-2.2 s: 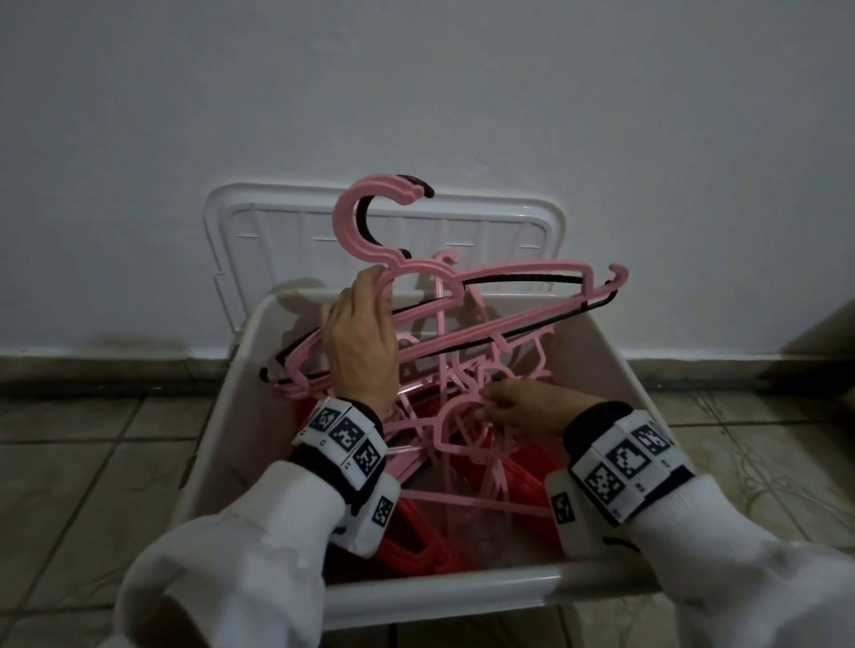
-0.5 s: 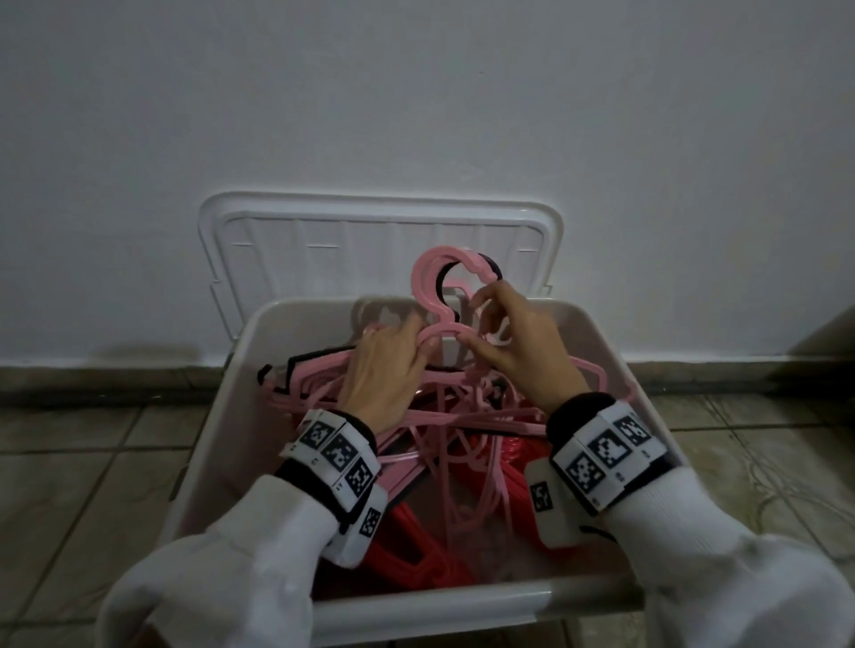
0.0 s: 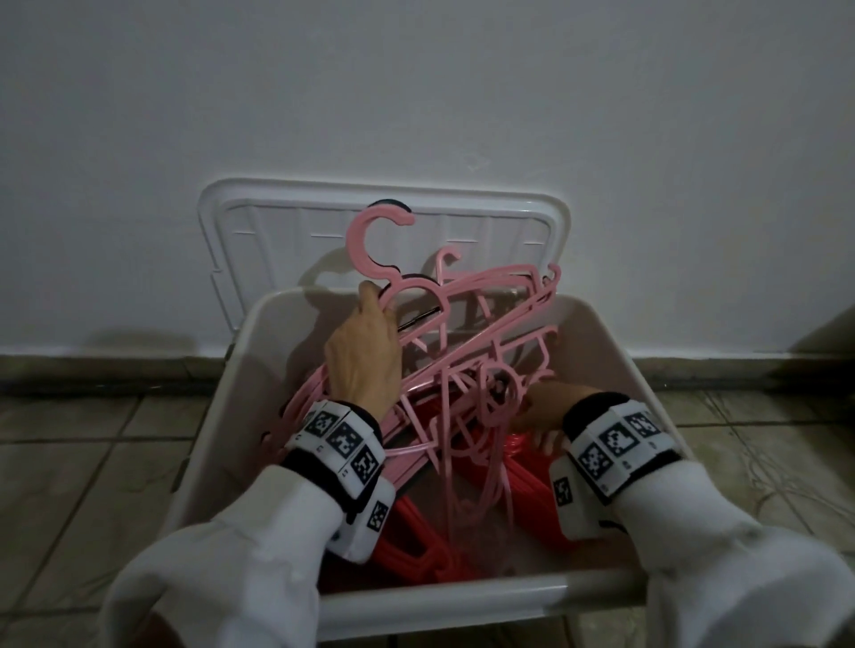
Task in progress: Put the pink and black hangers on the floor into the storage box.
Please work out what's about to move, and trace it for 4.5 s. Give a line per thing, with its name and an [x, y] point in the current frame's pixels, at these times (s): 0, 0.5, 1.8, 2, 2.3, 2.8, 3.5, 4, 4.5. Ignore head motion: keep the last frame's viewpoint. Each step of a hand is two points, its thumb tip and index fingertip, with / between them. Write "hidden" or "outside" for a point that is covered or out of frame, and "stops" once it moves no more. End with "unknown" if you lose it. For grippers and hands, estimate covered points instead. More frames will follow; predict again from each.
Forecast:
bunch of pink and black hangers: [425, 327] [420, 326] [426, 347] [436, 356] [434, 356] [415, 328] [414, 327] [404, 324] [397, 314]
pink hanger: [488, 394] [485, 393] [486, 359] [463, 356] hidden hidden hidden hidden hidden
pink hanger: hidden hidden hidden hidden hidden [475, 392] [470, 378] [481, 376] [468, 414]
left hand: [389, 299]/[380, 294] [384, 296]/[377, 294] [409, 302]/[417, 308] [428, 308]/[432, 329] [417, 312]/[415, 317] [396, 287]/[390, 314] [385, 287]/[385, 315] [366, 288]/[374, 311] [354, 286]/[359, 312]
right hand: [505, 422]/[515, 418] [511, 389]/[514, 393] [476, 301]/[461, 299] [454, 303]/[460, 304] [457, 320]/[468, 315] [500, 410]/[511, 419] [505, 349]/[508, 370] [514, 334]/[508, 350] [492, 369]/[492, 381]

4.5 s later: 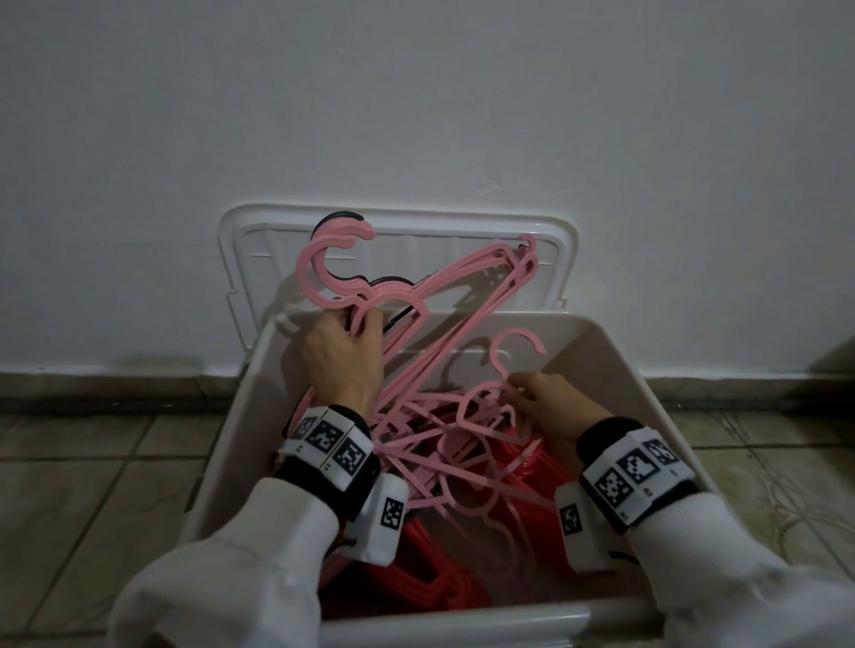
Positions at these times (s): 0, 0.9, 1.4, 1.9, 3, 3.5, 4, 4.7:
bunch of pink and black hangers: [407, 334] [392, 326] [428, 376] [442, 378] [415, 345] [418, 346] stops
pink hanger: [478, 434] [531, 406] [488, 382] hidden hidden hidden hidden hidden
pink hanger: [454, 468] [454, 468] [454, 468] [454, 468] [454, 468] [454, 468] [476, 491] [470, 473]
left hand: [366, 307]/[371, 332] [350, 298]/[355, 313] [424, 329]/[423, 338] [441, 355]/[439, 347] [400, 312]/[395, 323] [408, 316]/[399, 327] [407, 317]/[399, 332] [410, 314]/[399, 324]
right hand: [502, 388]/[502, 401] [514, 341]/[527, 355] [484, 339]/[487, 349] [447, 336]/[460, 321] [511, 474]/[526, 470] [504, 470]/[520, 459] [506, 477]/[525, 466] [530, 473]/[523, 468]

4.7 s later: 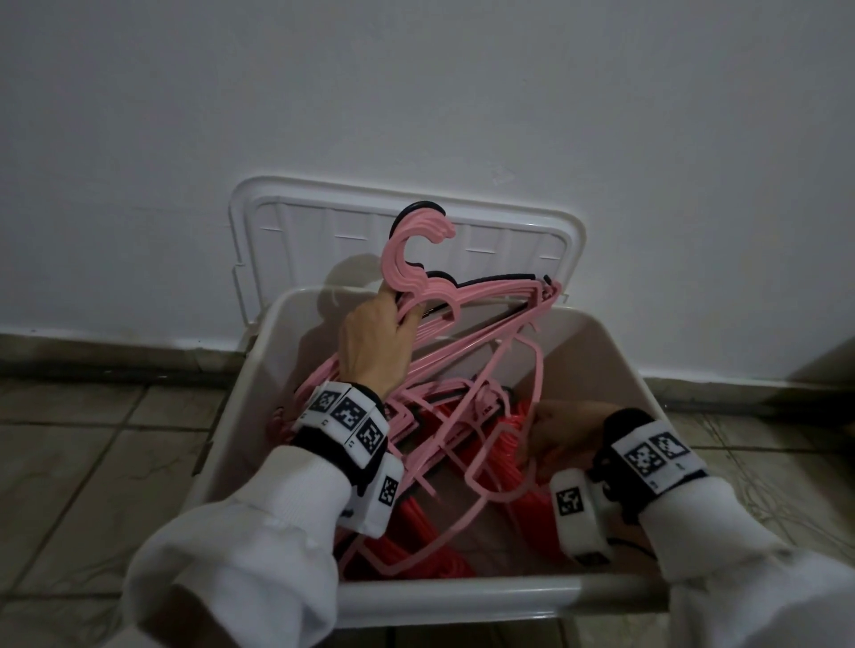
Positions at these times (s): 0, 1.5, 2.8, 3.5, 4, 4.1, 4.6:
bunch of pink and black hangers: [430, 331] [402, 296] [403, 295] [430, 402] stops
pink hanger: [474, 452] [445, 466] [424, 454] [446, 400] [434, 396] [433, 395] [463, 401]
left hand: [422, 296]/[410, 306] [374, 272]/[374, 292] [374, 265]/[374, 277] [422, 351]/[442, 354] [442, 364]/[444, 343] [448, 375]/[438, 328] [445, 369]/[449, 331]
right hand: [526, 458]/[519, 454] [446, 427]/[439, 410] [422, 424]/[428, 413] [455, 374]/[448, 383] [448, 341]/[435, 329] [444, 339]/[430, 328] [480, 306]/[496, 287]

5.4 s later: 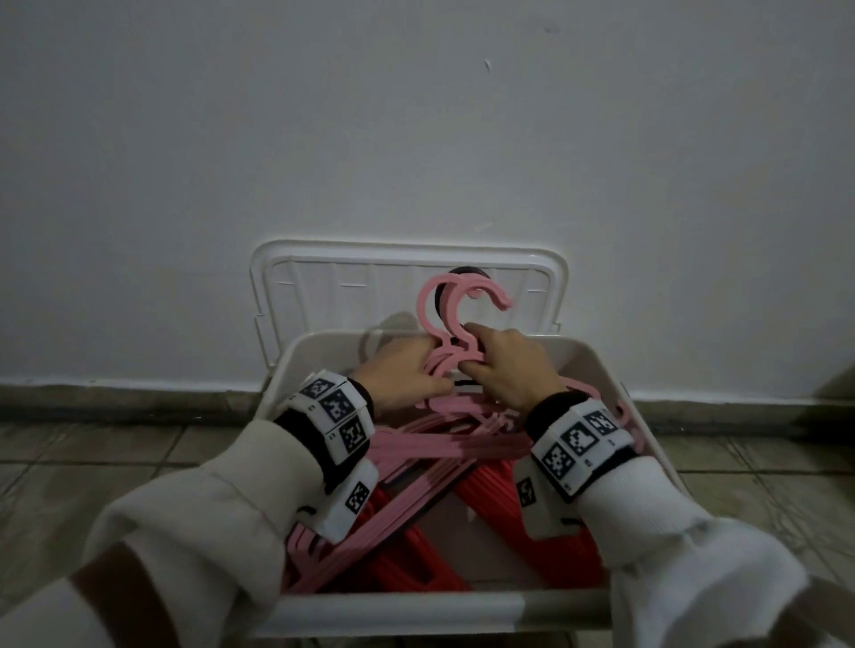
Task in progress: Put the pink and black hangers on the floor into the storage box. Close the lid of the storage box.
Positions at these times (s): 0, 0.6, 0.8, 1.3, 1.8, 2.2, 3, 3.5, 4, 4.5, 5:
bunch of pink and black hangers: [448, 421] [464, 434] [462, 436] [436, 459] [460, 474] [479, 489] [462, 506] [458, 505] [455, 507] [452, 494] [452, 494]
left hand: [450, 379]/[452, 362] [450, 407]/[444, 408] [449, 412]/[442, 418] [456, 483]/[443, 462] [488, 506]/[473, 474] [505, 542]/[491, 522] [444, 497]/[445, 466] [437, 495]/[427, 472] [451, 453]/[414, 455] [309, 264]/[307, 251] [292, 268]/[286, 242]
right hand: [455, 356]/[459, 336] [485, 422]/[466, 377] [490, 423]/[466, 389] [485, 427]/[451, 428] [554, 406]/[510, 401] [540, 476]/[526, 456] [505, 478]/[493, 410] [503, 457]/[481, 416] [501, 419]/[487, 415] [537, 276]/[539, 248] [526, 269]/[537, 245]

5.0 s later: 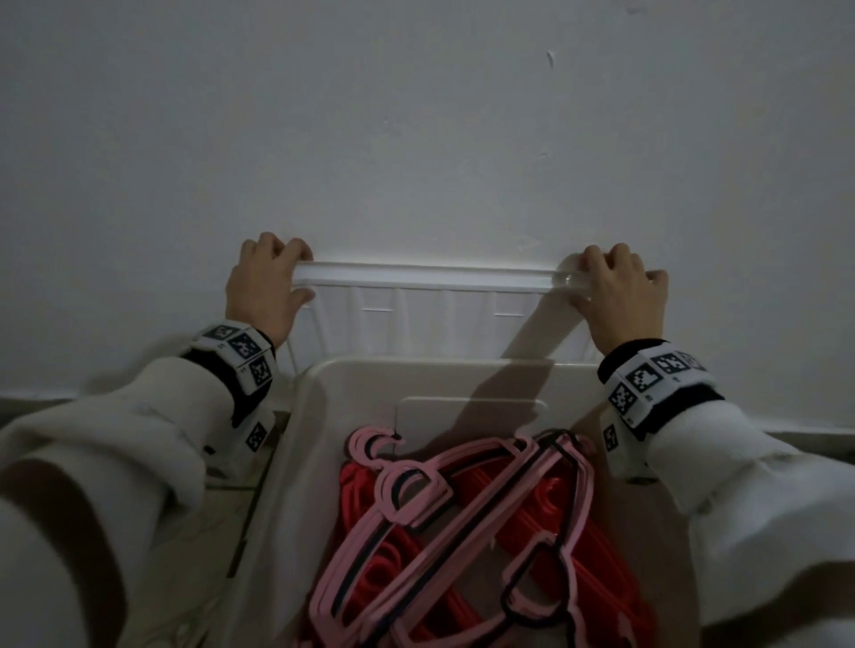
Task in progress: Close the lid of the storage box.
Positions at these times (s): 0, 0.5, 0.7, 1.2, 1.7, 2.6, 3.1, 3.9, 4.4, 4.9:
white storage box lid: [438, 345] [434, 343] [434, 326] [451, 257] [509, 363] [487, 552] [489, 537] stops
left hand: [310, 290]/[304, 261] [298, 278]/[293, 255] [288, 250]/[284, 223] [250, 144]/[231, 95] [261, 338]/[272, 302] outside [536, 621]/[533, 566] [660, 596]/[652, 478] [661, 600]/[650, 480] [507, 534]/[511, 482]
right hand: [576, 294]/[590, 266] [576, 276]/[584, 256] [593, 256]/[594, 232] [694, 144]/[713, 111] [818, 370]/[824, 347] outside outside [703, 531]/[731, 532] [709, 528]/[736, 503] [562, 533]/[557, 463]

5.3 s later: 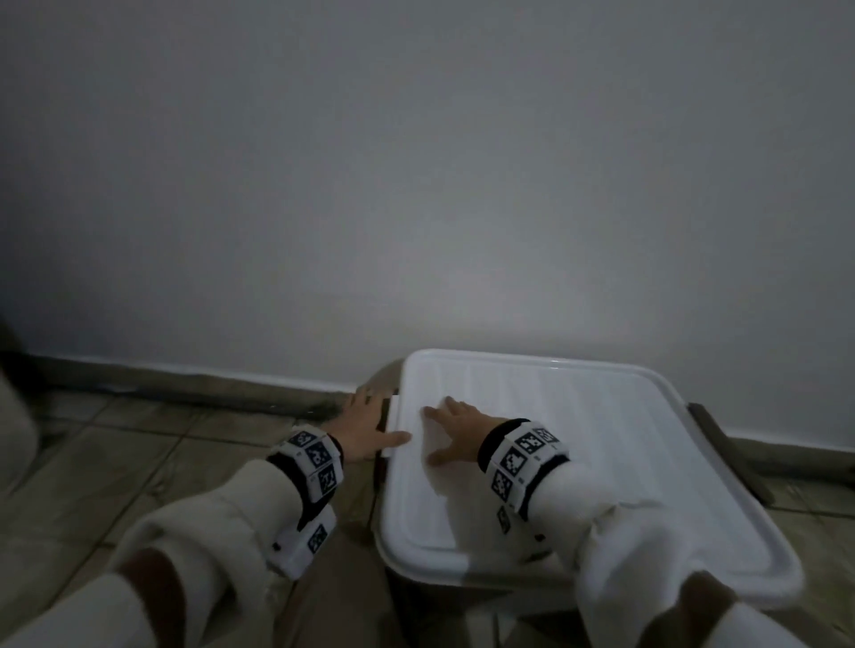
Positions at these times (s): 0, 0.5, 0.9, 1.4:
left hand: [411, 435]/[385, 387] [416, 430]/[383, 438] [411, 438]/[385, 413] [406, 423]/[386, 405]
right hand: [421, 462]/[423, 411] [409, 461]/[415, 406] [407, 460]/[415, 408] [406, 451]/[415, 400]

